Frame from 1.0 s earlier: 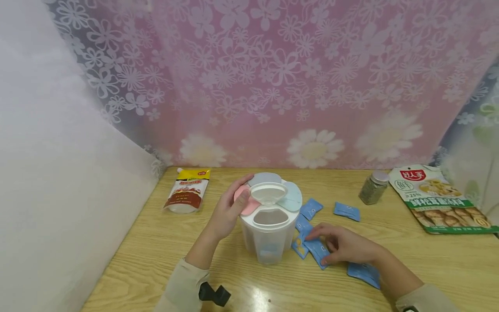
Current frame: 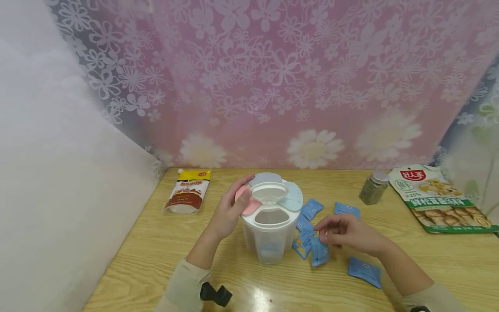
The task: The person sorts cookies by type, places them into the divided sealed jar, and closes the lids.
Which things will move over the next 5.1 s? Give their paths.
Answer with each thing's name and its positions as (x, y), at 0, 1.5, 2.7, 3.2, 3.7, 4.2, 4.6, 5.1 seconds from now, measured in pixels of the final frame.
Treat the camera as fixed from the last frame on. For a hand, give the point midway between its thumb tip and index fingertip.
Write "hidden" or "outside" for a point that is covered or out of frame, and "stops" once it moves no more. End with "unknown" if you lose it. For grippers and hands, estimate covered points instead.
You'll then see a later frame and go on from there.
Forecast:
blue cookie packet: (319, 251) (282, 200) hidden hidden hidden hidden hidden hidden
right hand: (325, 233) (303, 190) (311, 211) (319, 219) (308, 233) (308, 238) (306, 242) (310, 237)

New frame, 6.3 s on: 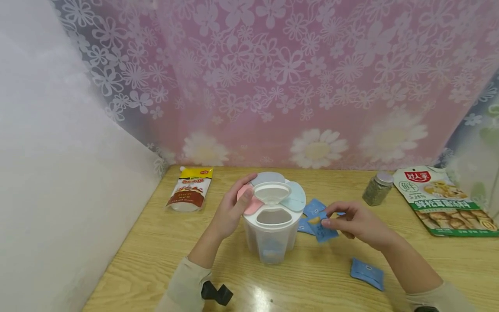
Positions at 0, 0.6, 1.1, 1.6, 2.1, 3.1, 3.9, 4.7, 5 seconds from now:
blue cookie packet with cookie picture: (324, 229) (326, 208) (300, 196) (277, 207) hidden hidden hidden hidden hidden
right hand: (329, 221) (337, 201) (316, 194) (293, 206) (292, 213) (321, 201) (306, 218) (309, 222) (310, 222)

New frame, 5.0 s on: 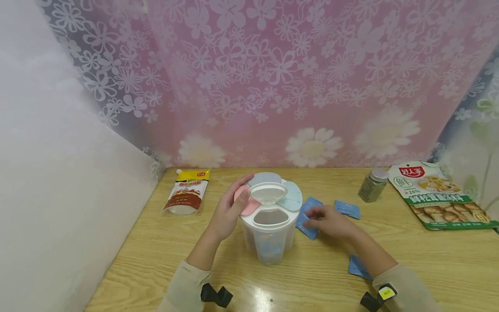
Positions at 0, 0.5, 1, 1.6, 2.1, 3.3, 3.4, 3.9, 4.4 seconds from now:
blue cookie packet: (307, 226) (309, 222) (311, 216) (319, 208) (321, 203) hidden hidden hidden hidden
right hand: (307, 220) (311, 216) (315, 209) (327, 206) (331, 197) (296, 208) (301, 209) (333, 225) (352, 247)

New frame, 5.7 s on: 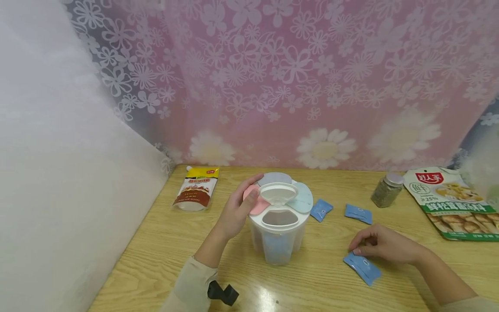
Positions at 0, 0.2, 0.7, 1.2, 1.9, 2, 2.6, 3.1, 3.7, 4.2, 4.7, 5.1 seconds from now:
blue cookie packet: (363, 268) (355, 262) (346, 242) (321, 211) (283, 213) (284, 216) hidden hidden hidden hidden hidden hidden
right hand: (359, 250) (360, 244) (359, 226) (339, 196) (299, 204) (299, 208) (320, 195) (326, 188) (320, 203) (322, 206) (323, 201) (327, 200)

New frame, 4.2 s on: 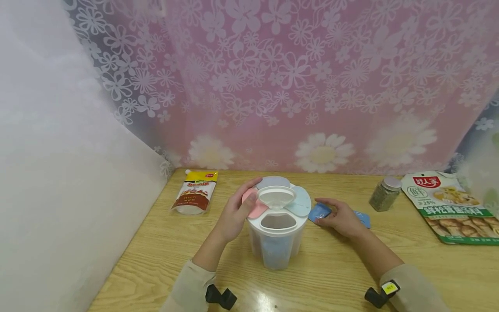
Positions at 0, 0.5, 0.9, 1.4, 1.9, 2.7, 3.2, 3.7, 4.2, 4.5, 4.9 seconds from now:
blue cookie packet: (319, 213) (319, 213) (318, 213) (324, 212) (320, 217) (283, 210) hidden hidden hidden hidden hidden
blue cookie packet: (363, 218) (363, 218) (363, 218) (363, 218) (363, 218) (363, 218) (363, 218) (363, 218) (363, 218) (363, 218) (352, 216)
right hand: (320, 210) (322, 205) (325, 204) (334, 200) (330, 203) (296, 200) (305, 205) (324, 207) (338, 210) (340, 214) (353, 210)

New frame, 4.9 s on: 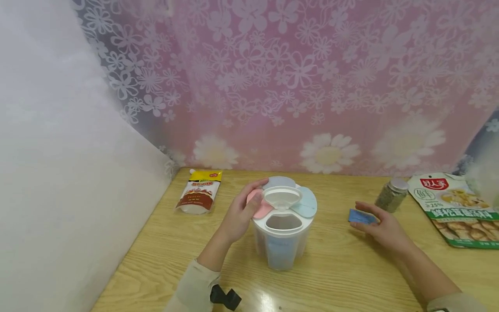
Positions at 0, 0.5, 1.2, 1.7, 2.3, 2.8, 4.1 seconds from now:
white flip lid of the divided jar: (282, 198) (282, 198) (282, 198) (282, 198) (282, 198) (282, 198) (283, 217)
right hand: (359, 212) (362, 215) (361, 217) (360, 214) (352, 209) (327, 199) (307, 203)

